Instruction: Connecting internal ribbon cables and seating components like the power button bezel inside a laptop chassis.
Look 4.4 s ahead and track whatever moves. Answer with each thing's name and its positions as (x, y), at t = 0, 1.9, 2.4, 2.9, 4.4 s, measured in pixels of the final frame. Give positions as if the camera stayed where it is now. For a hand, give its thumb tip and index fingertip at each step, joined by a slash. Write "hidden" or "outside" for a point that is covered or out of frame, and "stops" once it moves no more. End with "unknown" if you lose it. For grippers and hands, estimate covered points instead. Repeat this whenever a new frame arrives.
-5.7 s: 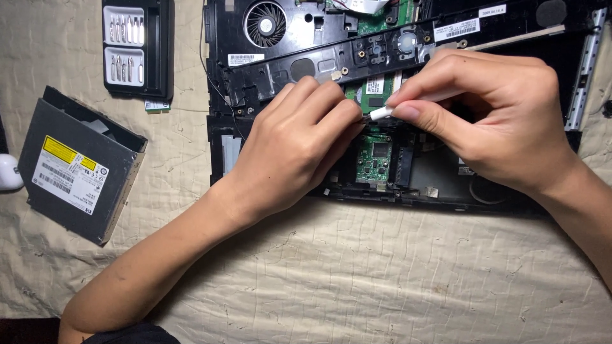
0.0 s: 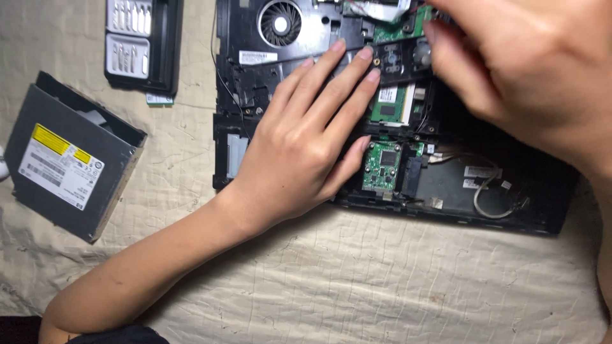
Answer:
white precision screwdriver: hidden hidden hidden (573, 269) (453, 197)
long black power button bezel: (419, 55) (432, 54) (456, 91) (451, 109) (429, 122)
left hand: (369, 135)/(376, 76) (316, 82)/(317, 37) (272, 89)/(309, 82) (329, 61)/(326, 86) (274, 104)/(306, 95)

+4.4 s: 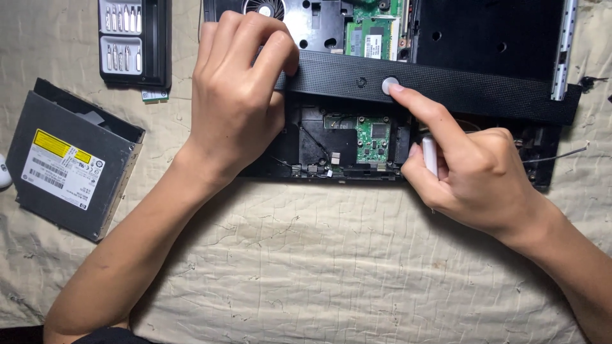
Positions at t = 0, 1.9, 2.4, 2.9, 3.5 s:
white precision screwdriver: (430, 158) hidden (468, 144) (485, 118) (464, 144)
long black power button bezel: (397, 84) (403, 99) (404, 96) (402, 69) (399, 72)
left hand: (251, 83)/(279, 69) (336, 97)/(278, 85) (346, 101)/(266, 86) (307, 57)/(277, 32) (309, 64)/(313, 43)

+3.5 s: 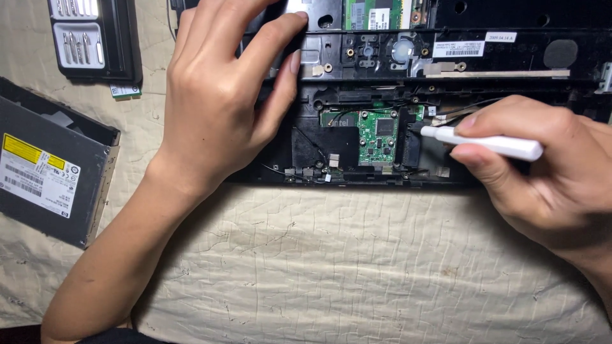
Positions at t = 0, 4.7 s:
white precision screwdriver: (483, 142) (418, 65)
long black power button bezel: (406, 54) (394, 66)
left hand: (293, 46)/(296, 19) (352, 130)/(319, 71)
right hand: (458, 150)/(477, 123) (433, 71)/(417, 74)

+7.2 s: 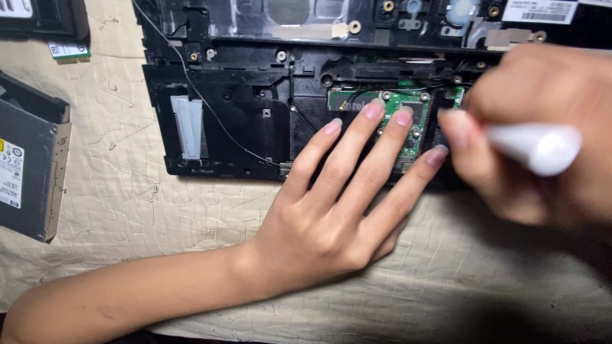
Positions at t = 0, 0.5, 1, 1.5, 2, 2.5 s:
white precision screwdriver: (521, 141) (531, 108) (535, 133) (473, 187) (537, 58) (538, 70)
left hand: (406, 208)/(439, 149) (389, 206)/(431, 150) (393, 209)/(431, 151) (398, 202)/(408, 175) (400, 207)/(432, 158) (408, 203)/(438, 154)
right hand: (446, 120)/(508, 146) (461, 112)/(507, 137) (482, 120)/(499, 131) (451, 149)/(478, 134) (465, 73)/(495, 98) (514, 47)/(522, 108)

